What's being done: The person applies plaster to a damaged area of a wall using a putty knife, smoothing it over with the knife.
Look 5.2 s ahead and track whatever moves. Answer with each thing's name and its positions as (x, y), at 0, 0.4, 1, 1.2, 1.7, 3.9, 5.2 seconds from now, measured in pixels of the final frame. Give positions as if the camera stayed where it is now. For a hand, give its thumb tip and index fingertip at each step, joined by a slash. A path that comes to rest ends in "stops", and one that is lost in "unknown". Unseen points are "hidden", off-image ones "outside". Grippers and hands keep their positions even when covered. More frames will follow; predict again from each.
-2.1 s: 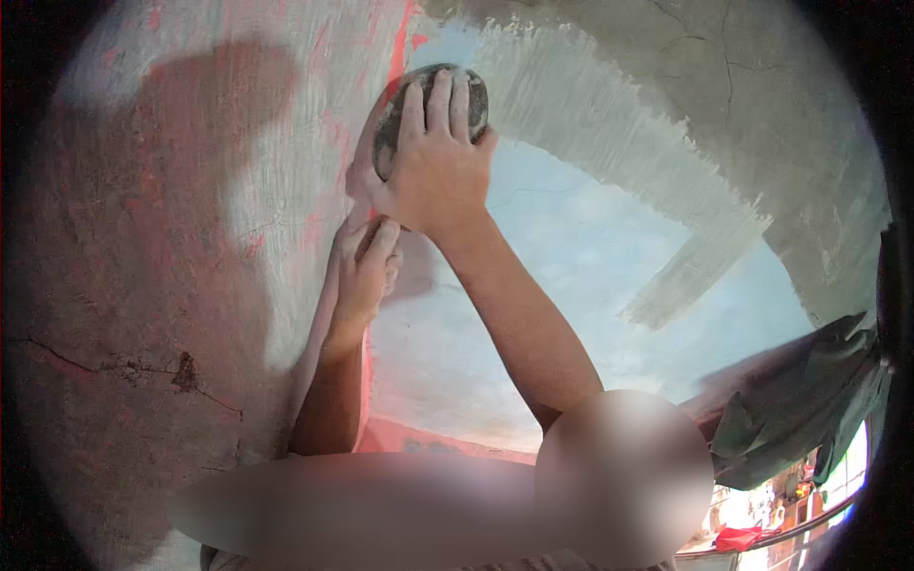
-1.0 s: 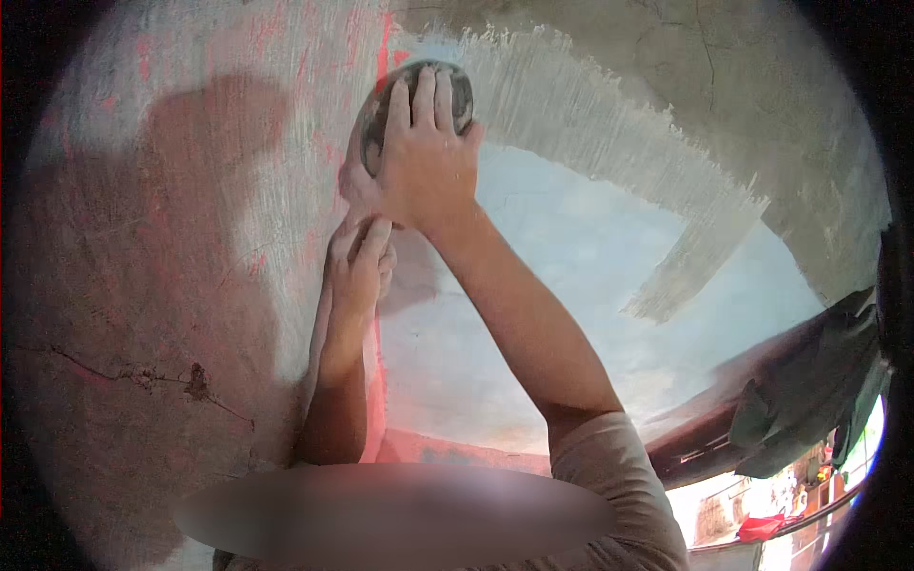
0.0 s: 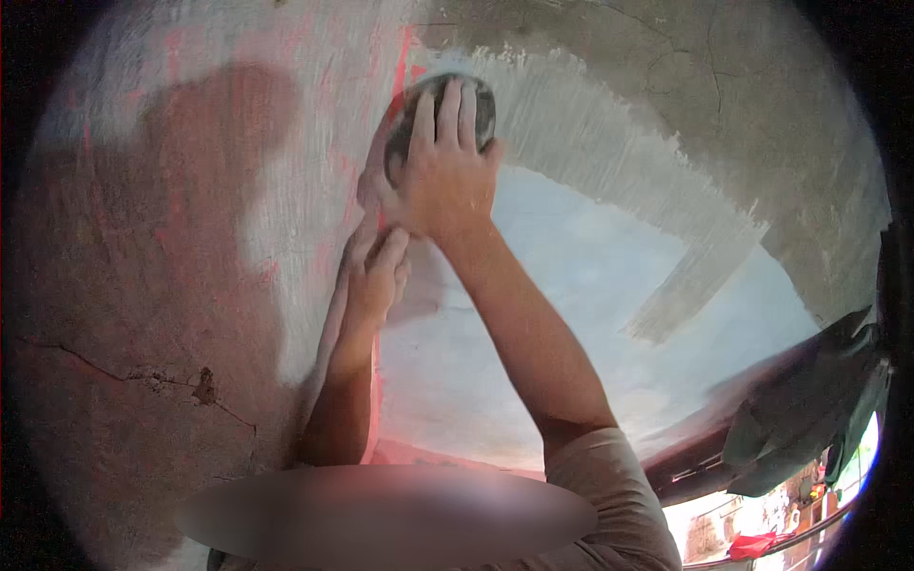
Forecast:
oval-bladed metal putty knife (trowel): (437, 141) (441, 156) (452, 167) (459, 168) (455, 197) (397, 421) (461, 328)
left hand: (398, 230)/(403, 240) (406, 240)/(411, 253) (417, 262)/(423, 262) (428, 281)/(430, 253) (424, 280)/(431, 293) (410, 467)/(410, 493) (443, 391)/(456, 406)
right hand: (383, 167)/(430, 95) (390, 173)/(436, 105) (402, 197)/(440, 122) (408, 193)/(451, 119) (414, 217)/(451, 145) outside/(531, 567) (413, 363)/(453, 294)

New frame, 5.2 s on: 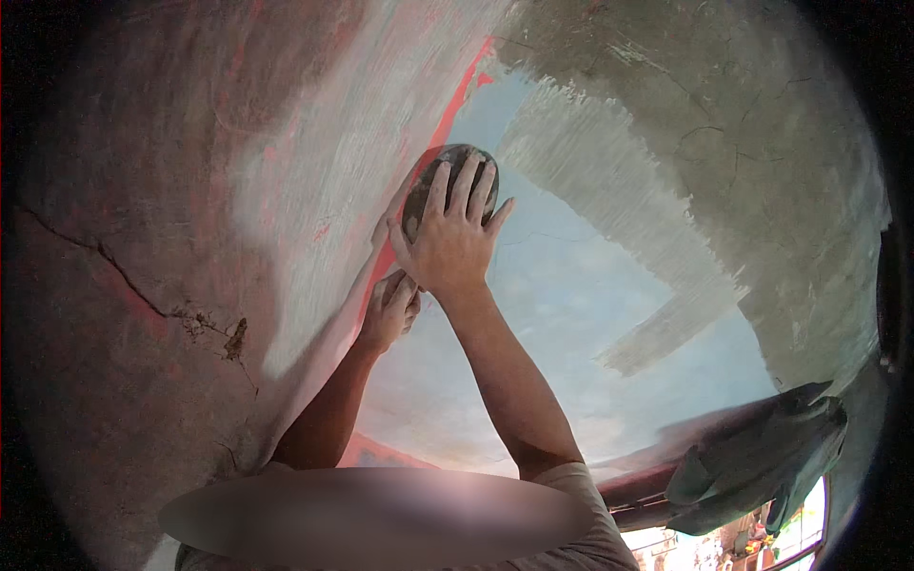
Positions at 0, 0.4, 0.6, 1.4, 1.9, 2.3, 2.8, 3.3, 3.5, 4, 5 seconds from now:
oval-bladed metal putty knife (trowel): (446, 206) (440, 198) (441, 197) (445, 198) (447, 198) (463, 176) (452, 190) (463, 177) (483, 141) (477, 141) (456, 186)
left hand: (411, 270)/(418, 294) (402, 266)/(408, 292) (401, 261)/(406, 287) (406, 266)/(413, 288) (409, 265)/(414, 288) (416, 243)/(421, 271) (409, 256)/(415, 276) (417, 234)/(421, 261) (428, 215)/(429, 238) (429, 204)/(428, 232) (410, 243)/(415, 266)
right hand: (395, 221)/(450, 165) (401, 214)/(445, 158) (402, 210)/(447, 155) (407, 216)/(451, 160) (406, 217)/(454, 158) (416, 195)/(469, 134) (410, 199)/(463, 144) (419, 178)/(475, 126) (425, 155)/(487, 100) (430, 143)/(494, 94) (412, 189)/(468, 136)

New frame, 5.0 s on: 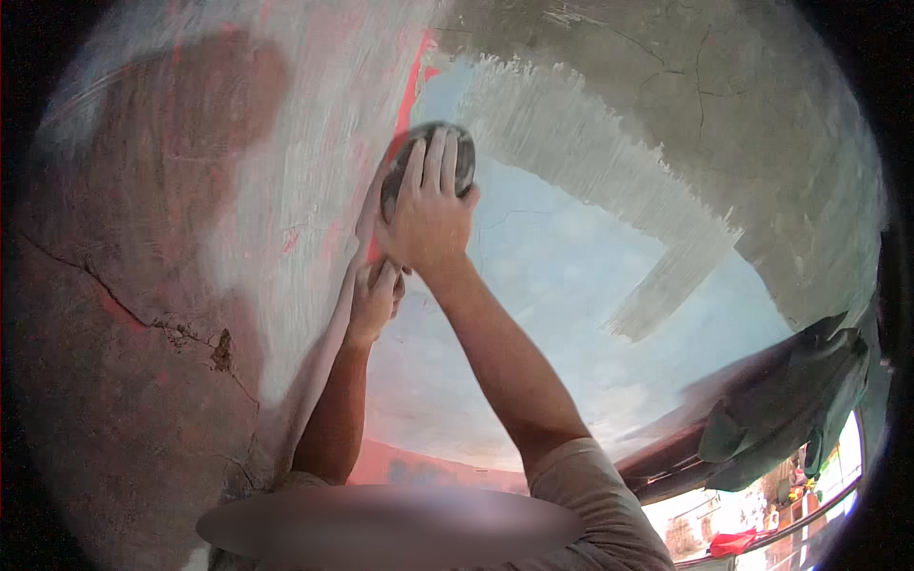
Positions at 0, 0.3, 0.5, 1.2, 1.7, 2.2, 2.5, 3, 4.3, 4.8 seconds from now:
oval-bladed metal putty knife (trowel): (424, 186) (423, 168) (418, 168) (422, 185) (423, 183) (427, 173) (436, 167) (418, 355) (458, 210) (477, 173)
left hand: (392, 251)/(401, 272) (387, 235)/(398, 255) (393, 239)/(402, 261) (390, 250)/(400, 273) (394, 249)/(402, 273) (397, 235)/(405, 260) (405, 238)/(417, 263) (405, 403)/(392, 419) (490, 316)/(476, 302) (557, 233)/(545, 180)
right hand: (382, 197)/(425, 135) (383, 177)/(428, 124) (385, 176)/(430, 120) (383, 192)/(425, 135) (383, 190)/(428, 132) (387, 177)/(434, 118) (392, 187)/(430, 119) (531, 457)/(515, 442) (472, 323)/(470, 298) (553, 243)/(542, 228)

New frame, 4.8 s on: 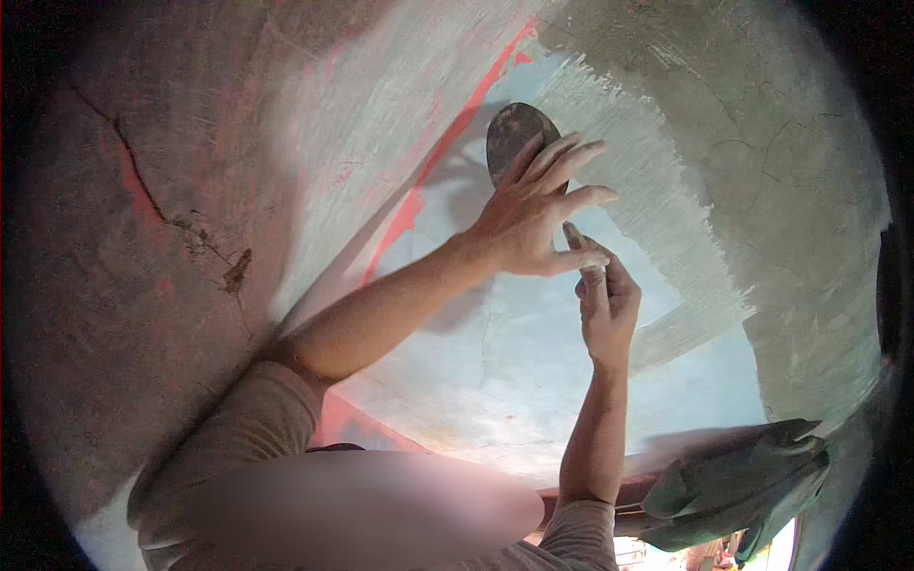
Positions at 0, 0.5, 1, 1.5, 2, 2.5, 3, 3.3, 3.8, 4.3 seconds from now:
oval-bladed metal putty knife (trowel): (533, 164) (539, 166) (535, 155) (535, 151) (530, 147) (526, 149) (522, 145) (516, 140) (526, 138) (553, 174)
left hand: (596, 253)/(602, 195) (556, 214)/(563, 215) (551, 201)/(561, 200) (558, 200)/(563, 196) (554, 199)/(556, 196) (547, 204)/(550, 200) (540, 202)/(547, 196) (542, 191)/(547, 186) (555, 173)/(582, 141) (579, 207)/(601, 176)
right hand: (587, 263)/(579, 243) (597, 269)/(585, 234) (586, 253)/(577, 217) (589, 236)/(579, 210) (578, 239)/(571, 201) (569, 235)/(563, 199) (561, 233)/(556, 198) (561, 222)/(555, 191) (577, 216)/(568, 190) (593, 259)/(584, 221)

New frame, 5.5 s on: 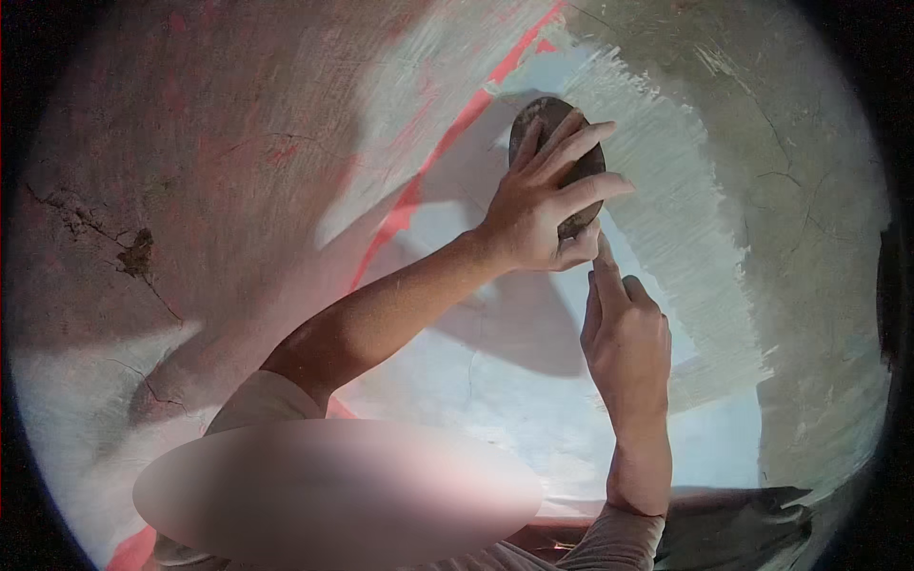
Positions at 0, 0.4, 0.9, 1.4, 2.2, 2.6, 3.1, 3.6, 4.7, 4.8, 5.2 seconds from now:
oval-bladed metal putty knife (trowel): (561, 176) (557, 163) (534, 145) (532, 141) (555, 159) (570, 179) (546, 149) (538, 431) (511, 456) (490, 447) (521, 445)
left hand: (580, 213)/(616, 176) (577, 201)/(610, 166) (564, 191)/(596, 160) (563, 184)/(599, 152) (586, 202)/(614, 166) (588, 205)/(619, 176) (586, 198)/(606, 160) (535, 212)/(550, 143) (598, 97)/(583, 44) (576, 63)/(564, 17) (632, 128)/(652, 68)
right hand: (592, 282)/(591, 225) (590, 267)/(587, 210) (577, 245)/(576, 200) (579, 244)/(578, 195) (603, 263)/(600, 209) (609, 278)/(605, 220) (584, 262)/(584, 201) (516, 476)/(525, 464) (507, 501)/(511, 490) (502, 498)/(507, 487) (503, 490)/(508, 479)

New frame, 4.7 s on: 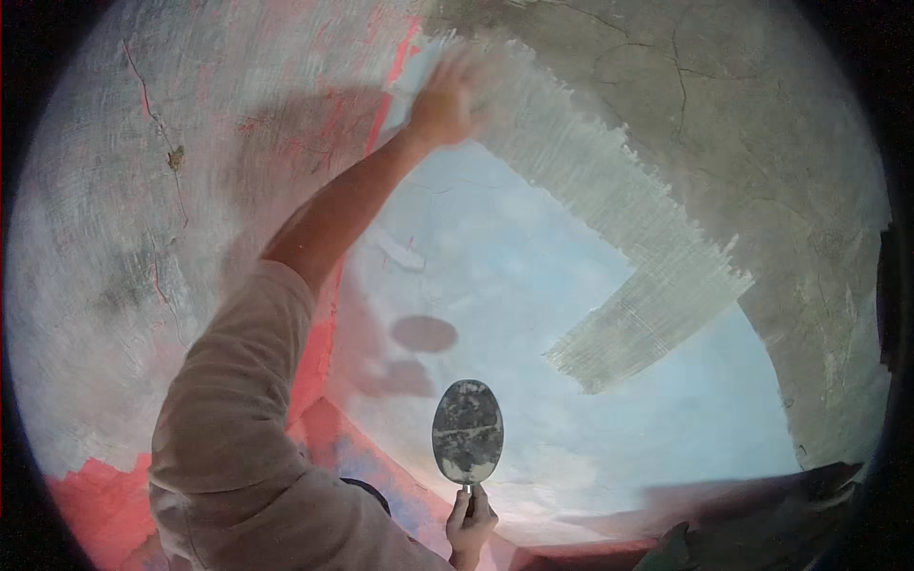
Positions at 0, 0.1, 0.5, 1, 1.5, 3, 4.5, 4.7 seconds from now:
oval-bladed metal putty knife (trowel): (468, 438) (445, 427) (482, 428) (469, 427) (461, 428) (494, 178) (479, 155) (485, 152)
left hand: (477, 72)/(454, 36) (454, 52)/(431, 21) (494, 79)/(485, 24) (517, 81)/(519, 33) (356, 277)/(359, 279) (525, 226)/(558, 207) (523, 180)/(553, 158) (519, 181)/(548, 161)
right hand: (465, 489)/(472, 479) (460, 486)/(467, 474) (463, 478)/(471, 468) (465, 480)/(473, 469) (464, 488)/(468, 476) (548, 288)/(543, 231) (552, 243)/(543, 197) (549, 248)/(543, 202)

